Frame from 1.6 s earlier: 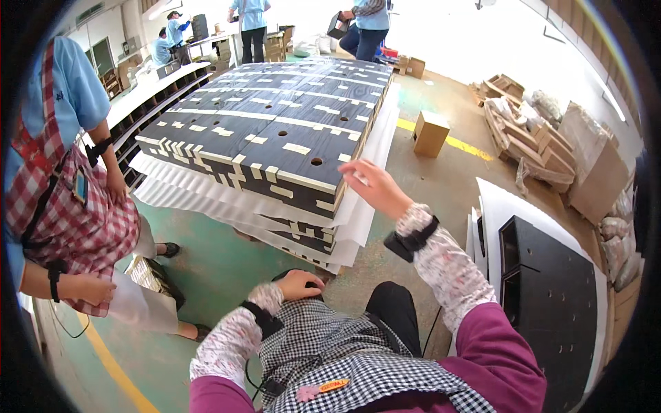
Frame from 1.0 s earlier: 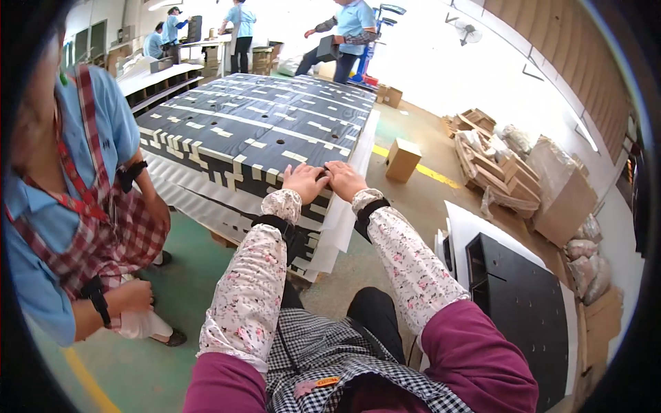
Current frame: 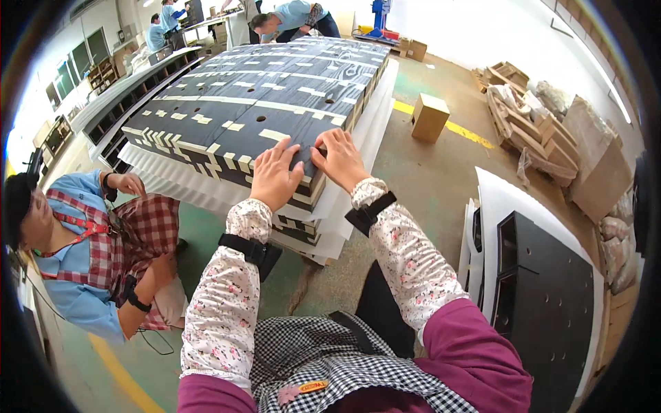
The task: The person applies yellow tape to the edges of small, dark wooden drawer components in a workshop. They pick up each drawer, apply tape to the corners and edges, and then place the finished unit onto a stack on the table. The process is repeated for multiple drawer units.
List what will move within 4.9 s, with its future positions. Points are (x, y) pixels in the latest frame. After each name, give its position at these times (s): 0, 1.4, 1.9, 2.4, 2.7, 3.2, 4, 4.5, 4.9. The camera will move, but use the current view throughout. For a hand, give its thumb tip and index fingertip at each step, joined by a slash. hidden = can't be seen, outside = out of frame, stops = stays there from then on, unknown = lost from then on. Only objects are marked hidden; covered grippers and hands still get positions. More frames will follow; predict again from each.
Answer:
dark wooden box with round hole: (296, 145) (304, 140) (312, 151) (312, 153) (311, 149) (314, 149) (312, 151) stops
yellow masking tape strips: hidden hidden hidden hidden hidden (322, 194) (322, 194) (322, 194) (333, 177)
left hand: (300, 166)/(295, 147) (297, 166)/(296, 152) (291, 175)/(296, 160) stops
right hand: (314, 151)/(320, 144) (324, 149)/(327, 147) (326, 163)/(329, 156) (321, 157)/(333, 160) (324, 157)/(334, 158) (329, 162)/(333, 157) (338, 164)/(336, 164) (329, 161)/(331, 160) (338, 168)/(336, 166)

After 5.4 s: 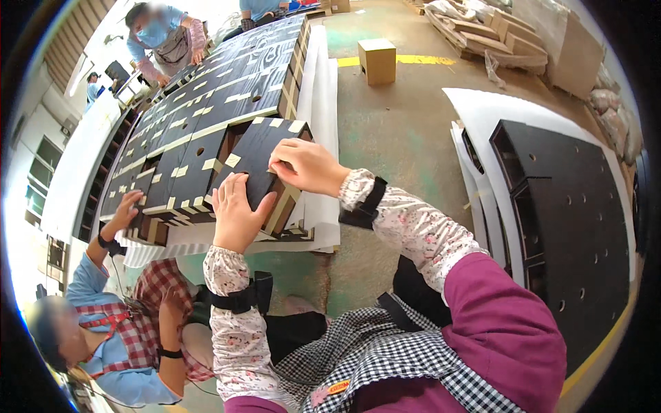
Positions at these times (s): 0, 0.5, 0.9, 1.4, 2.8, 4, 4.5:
dark wooden box with round hole: (260, 165) (271, 168) (272, 167) (270, 171) (279, 159) (274, 164) (277, 160)
brown panel with hole: (284, 201) (292, 184) (295, 180) (291, 180) (295, 173) (296, 177) (304, 196)
yellow masking tape strips: (284, 194) (304, 201) (305, 204) (316, 299) (297, 244) (295, 245) (297, 213)
left hand: (271, 196)/(244, 176) (268, 199)/(246, 177) (278, 192)/(245, 171) (279, 184)/(244, 174) (283, 177)/(252, 162) (275, 193)/(251, 169) (280, 183)/(251, 168)
right hand: (277, 167)/(280, 166) (317, 227)/(319, 221) (297, 186)/(299, 198) (316, 302)/(323, 306) (302, 242)/(293, 248) (306, 242)/(298, 218) (304, 234)/(312, 214)

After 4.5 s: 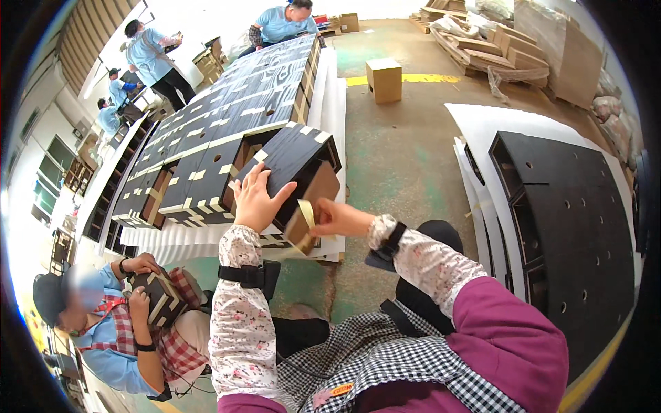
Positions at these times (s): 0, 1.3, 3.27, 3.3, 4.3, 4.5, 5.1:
brown panel with hole: (314, 204) (331, 263) (371, 239) stops
yellow masking tape strips: (307, 217) (359, 233) (377, 202) (376, 198) (342, 221) (341, 208) (337, 203)
left hand: (292, 186)/(266, 173) (314, 269)/(319, 262) (260, 211)/(254, 197) (258, 211)/(253, 196) (319, 220)/(320, 217) (312, 217)/(316, 217) (307, 210)/(307, 194)
right hand: (312, 235)/(320, 218) (373, 249)/(346, 235) (386, 192)/(382, 189) (387, 185)/(381, 181) (360, 214)/(348, 211) (396, 186)/(385, 186) (353, 214)/(344, 203)

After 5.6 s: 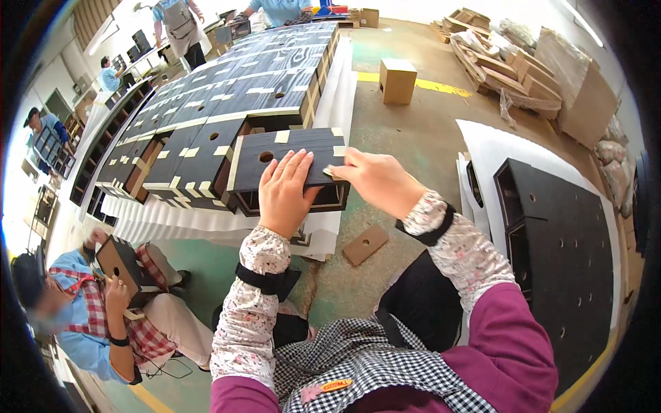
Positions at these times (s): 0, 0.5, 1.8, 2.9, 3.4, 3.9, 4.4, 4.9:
dark wooden box with round hole: (289, 165) (283, 165) (285, 173) (281, 170) (266, 168) stops
crumpled yellow masking tape: (334, 171) (341, 165) (344, 153) (333, 157) (310, 156) (283, 161) (292, 162) (294, 164)
left hand: (316, 184)/(310, 154) (300, 188)/(301, 155) (318, 209)/(314, 174) (315, 199)/(306, 185) (293, 196)/(281, 178) (287, 204)/(270, 174) stops
right hand: (348, 176)/(336, 171) (364, 175)/(352, 165) (357, 158)/(348, 164) (346, 167)/(340, 170) (325, 164)/(317, 170) (288, 174)/(288, 171) (300, 184)/(295, 177) (298, 183)/(297, 177)

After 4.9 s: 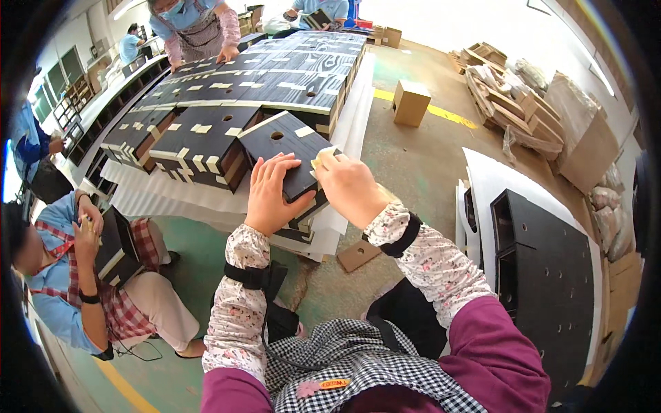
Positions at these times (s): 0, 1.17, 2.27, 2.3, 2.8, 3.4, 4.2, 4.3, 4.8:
crumpled yellow masking tape: (323, 158) (321, 157) (351, 252) (352, 252) (367, 242) hidden hidden hidden hidden
wad of yellow masking tape: hidden hidden hidden hidden hidden hidden (334, 178) (334, 182) (323, 137)
left hand: (310, 194)/(297, 164) (309, 190)/(297, 160) (334, 176)/(327, 163) (334, 176)/(327, 163) (330, 173)/(323, 163) (318, 185)/(315, 151) stops
right hand: (324, 176)/(323, 171) (332, 175)/(327, 166) (357, 240)/(352, 243) (358, 240)/(353, 243) (374, 222)/(358, 220) (343, 172)/(347, 172) (335, 182)/(345, 181) (329, 194)/(342, 188) (319, 146)/(321, 137)

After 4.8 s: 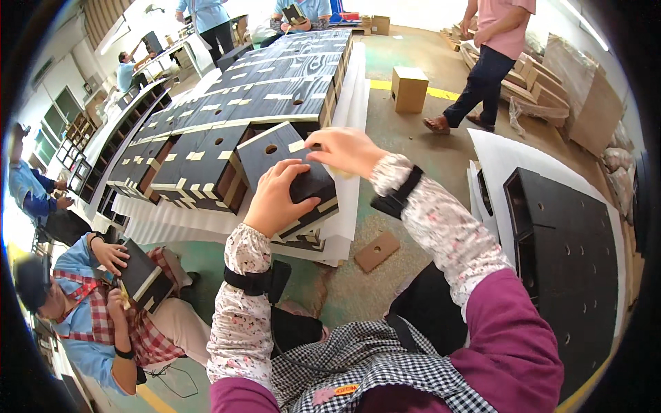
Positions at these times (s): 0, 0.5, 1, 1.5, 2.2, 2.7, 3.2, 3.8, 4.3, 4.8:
dark wooden box with round hole: (286, 170) (285, 171) (289, 173) (302, 171) (291, 165) (287, 166) (292, 168) (287, 167) stops
wad of yellow masking tape: (314, 148) (302, 147) (334, 152) (322, 184) (320, 298) hidden hidden hidden (303, 269) (325, 221)
left hand: (315, 201)/(305, 167) (317, 202)/(306, 170) (303, 214)/(305, 180) (311, 205)/(298, 171) (286, 191)/(282, 159) (288, 193)/(283, 160) (288, 194)/(284, 162) (300, 173)/(279, 145) (297, 170)/(277, 143) (294, 171)/(276, 146)
right hand: (310, 157)/(312, 147) (301, 145)/(306, 145) (338, 150)/(344, 151) (309, 165)/(317, 171) (314, 277)/(314, 273) (316, 190)/(316, 180) (317, 191)/(318, 184) (318, 195)/(314, 187) (318, 289)/(313, 283) (313, 211)/(323, 206)

